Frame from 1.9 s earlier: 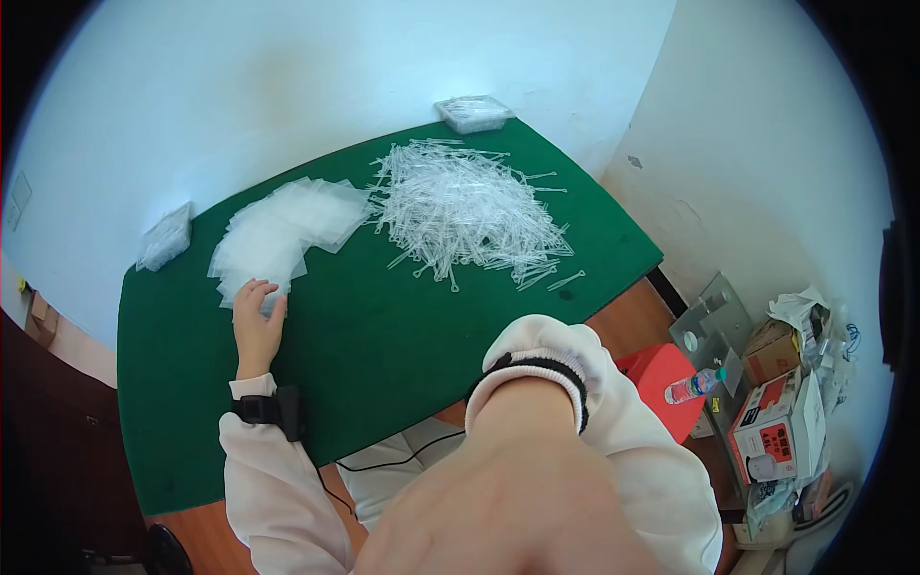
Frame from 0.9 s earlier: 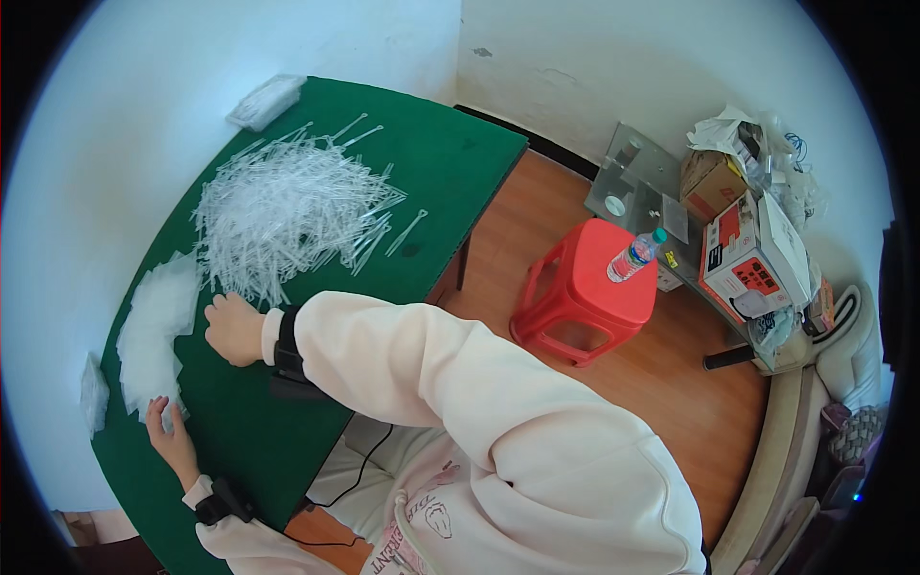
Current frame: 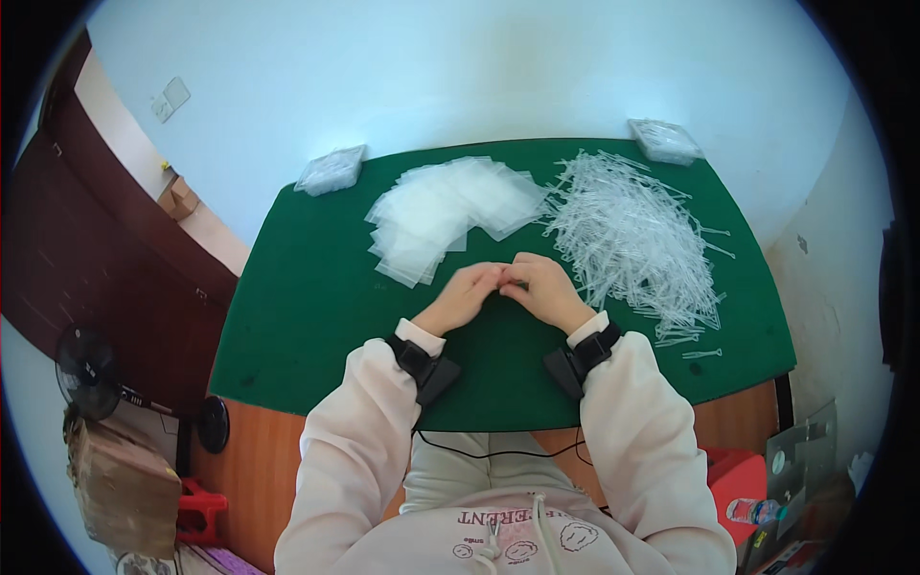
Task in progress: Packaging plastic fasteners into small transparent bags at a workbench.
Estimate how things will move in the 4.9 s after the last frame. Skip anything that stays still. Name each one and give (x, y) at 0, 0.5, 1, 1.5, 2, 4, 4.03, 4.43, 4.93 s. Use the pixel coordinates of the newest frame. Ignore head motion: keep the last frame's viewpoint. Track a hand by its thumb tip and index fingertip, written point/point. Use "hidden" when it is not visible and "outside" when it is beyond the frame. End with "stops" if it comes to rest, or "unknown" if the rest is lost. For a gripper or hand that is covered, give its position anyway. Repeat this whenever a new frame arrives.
small bunch of clear plastic fasteners: hidden hidden (459, 239) (472, 263) (502, 287) hidden hidden hidden hidden
left hand: (496, 271)/(505, 273) (461, 250)/(473, 248) (458, 254)/(467, 250) (467, 257)/(484, 264) (500, 285)/(517, 289) (550, 472)/(541, 462) (548, 468)/(539, 459) (562, 481)/(556, 471) (542, 497)/(539, 487)
right hand: (508, 289)/(507, 284) (570, 271)/(567, 261) (589, 289)/(589, 283) (530, 259)/(527, 254) (515, 273)/(511, 268) (461, 414)/(448, 404) (461, 412)/(448, 402) (459, 392)/(466, 391) (445, 400)/(462, 418)

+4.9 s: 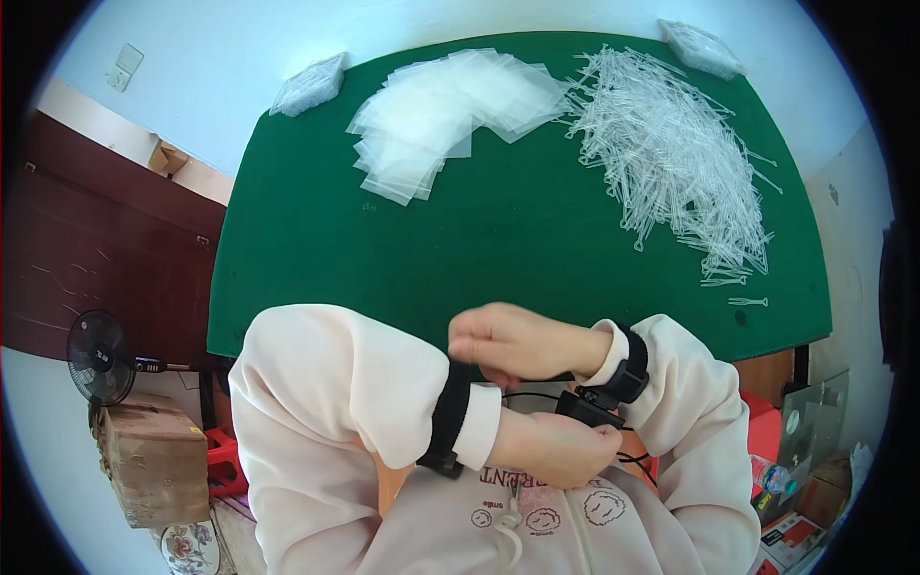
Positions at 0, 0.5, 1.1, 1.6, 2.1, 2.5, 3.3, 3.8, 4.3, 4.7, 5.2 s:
left hand: (562, 455)/(560, 444) (585, 480)/(586, 471) (592, 435)/(608, 423) (652, 459)/(661, 439) (647, 463)/(678, 461) (644, 479)/(654, 460) (613, 474)/(619, 450) (618, 489)/(627, 470) (627, 491)/(637, 479) (627, 489)/(648, 480) (635, 496)/(639, 479)
right hand: (451, 350)/(473, 369) (461, 349)/(498, 374) (441, 380)/(487, 390) (463, 418)/(472, 437) (464, 423)/(452, 428) (475, 424)/(454, 412) (476, 424)/(463, 403) (473, 430)/(447, 410) (489, 407)/(457, 397) (481, 425)/(445, 411) (483, 432)/(462, 409)

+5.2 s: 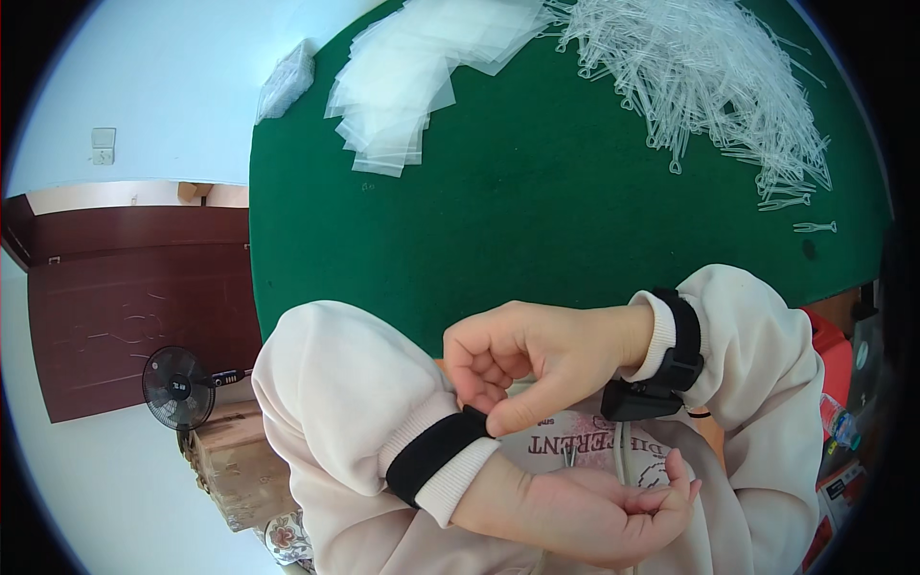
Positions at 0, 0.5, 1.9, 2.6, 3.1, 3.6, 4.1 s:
small bunch of clear plastic fasteners: hidden (626, 143) hidden hidden hidden hidden (452, 121)
left hand: (681, 487)/(686, 469) (578, 146)/(599, 121) (395, 108)/(411, 97) (448, 108)/(475, 103) (415, 117)/(438, 107) (449, 123)/(472, 119) (438, 116)/(466, 109)
right hand: (494, 434)/(469, 410) (513, 257)/(492, 241) (464, 273)/(451, 239) (529, 107)/(535, 104) (621, 51)/(621, 40) (635, 65)/(631, 63) (550, 118)/(541, 110)

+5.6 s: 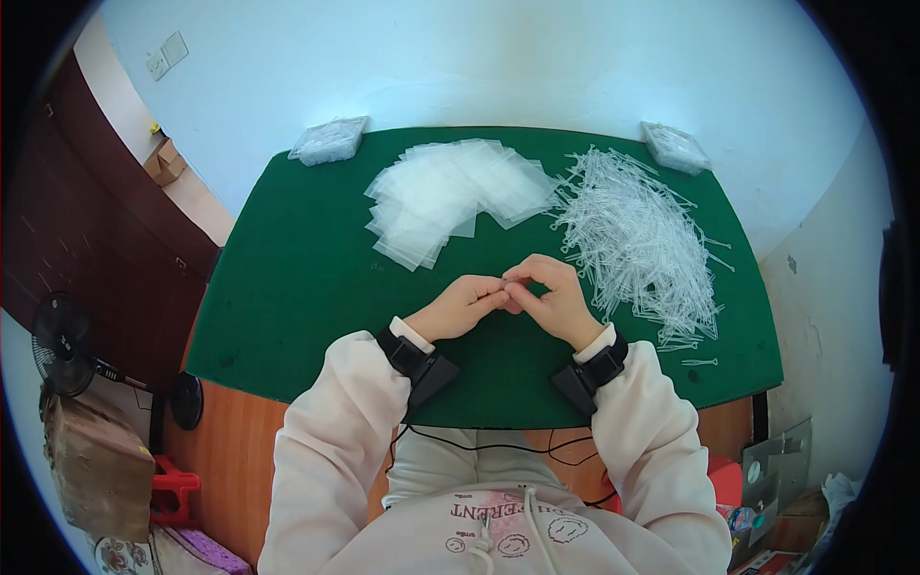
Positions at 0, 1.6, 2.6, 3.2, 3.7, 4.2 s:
small bunch of clear plastic fasteners: (505, 285) (467, 290) stops
clear plastic fastener: (509, 282) (501, 293) (501, 292) (493, 292) (503, 293) hidden

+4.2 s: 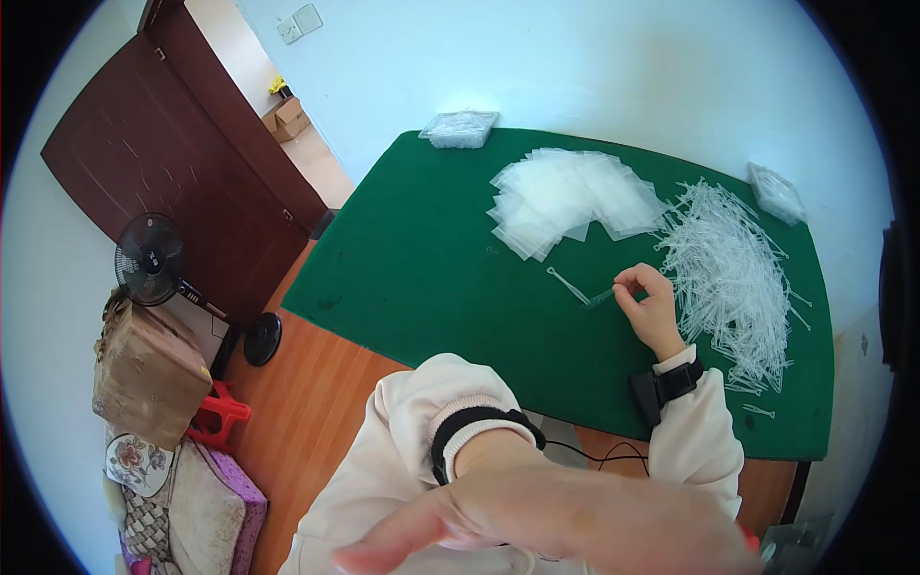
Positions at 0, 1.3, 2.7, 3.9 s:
left hand: (361, 552)/outside (484, 462)/(508, 464) (431, 477)/(420, 487) (563, 289)/(556, 277)

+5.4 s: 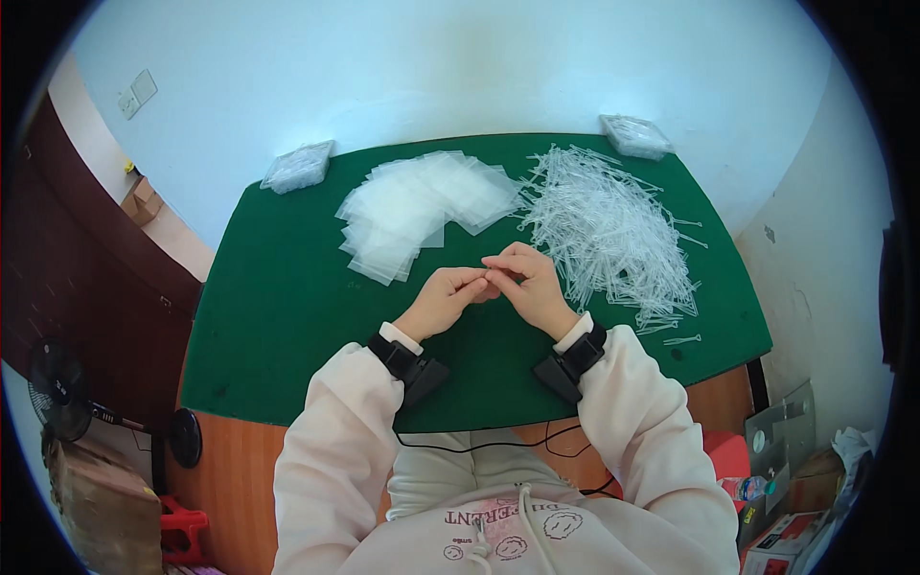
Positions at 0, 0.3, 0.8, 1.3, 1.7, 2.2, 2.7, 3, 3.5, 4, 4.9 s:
small bunch of clear plastic fasteners: hidden hidden (484, 277) (471, 271) (475, 268) (468, 261) (485, 276) (485, 279) (482, 271) (482, 269) (463, 252)
clear plastic fastener: hidden hidden hidden hidden hidden (533, 248) (494, 272) hidden hidden hidden hidden
left hand: (485, 280)/(497, 278) (482, 275)/(496, 271) (484, 278)/(499, 277) (474, 271)/(485, 273) (473, 273)/(483, 276) (469, 268)/(480, 270) (484, 279)/(496, 279) (485, 283)/(498, 284) (484, 283)/(494, 282) (480, 281)/(485, 283) (463, 261)/(471, 265)
right hand: (495, 274)/(490, 265) (495, 276)/(492, 268) (498, 270)/(496, 259) (537, 242)/(535, 232) (556, 241)/(549, 231) (537, 248)/(532, 245) (502, 267)/(500, 266) (499, 269)/(497, 267) (510, 262)/(508, 259) (559, 250)/(555, 249) (566, 247)/(564, 247)

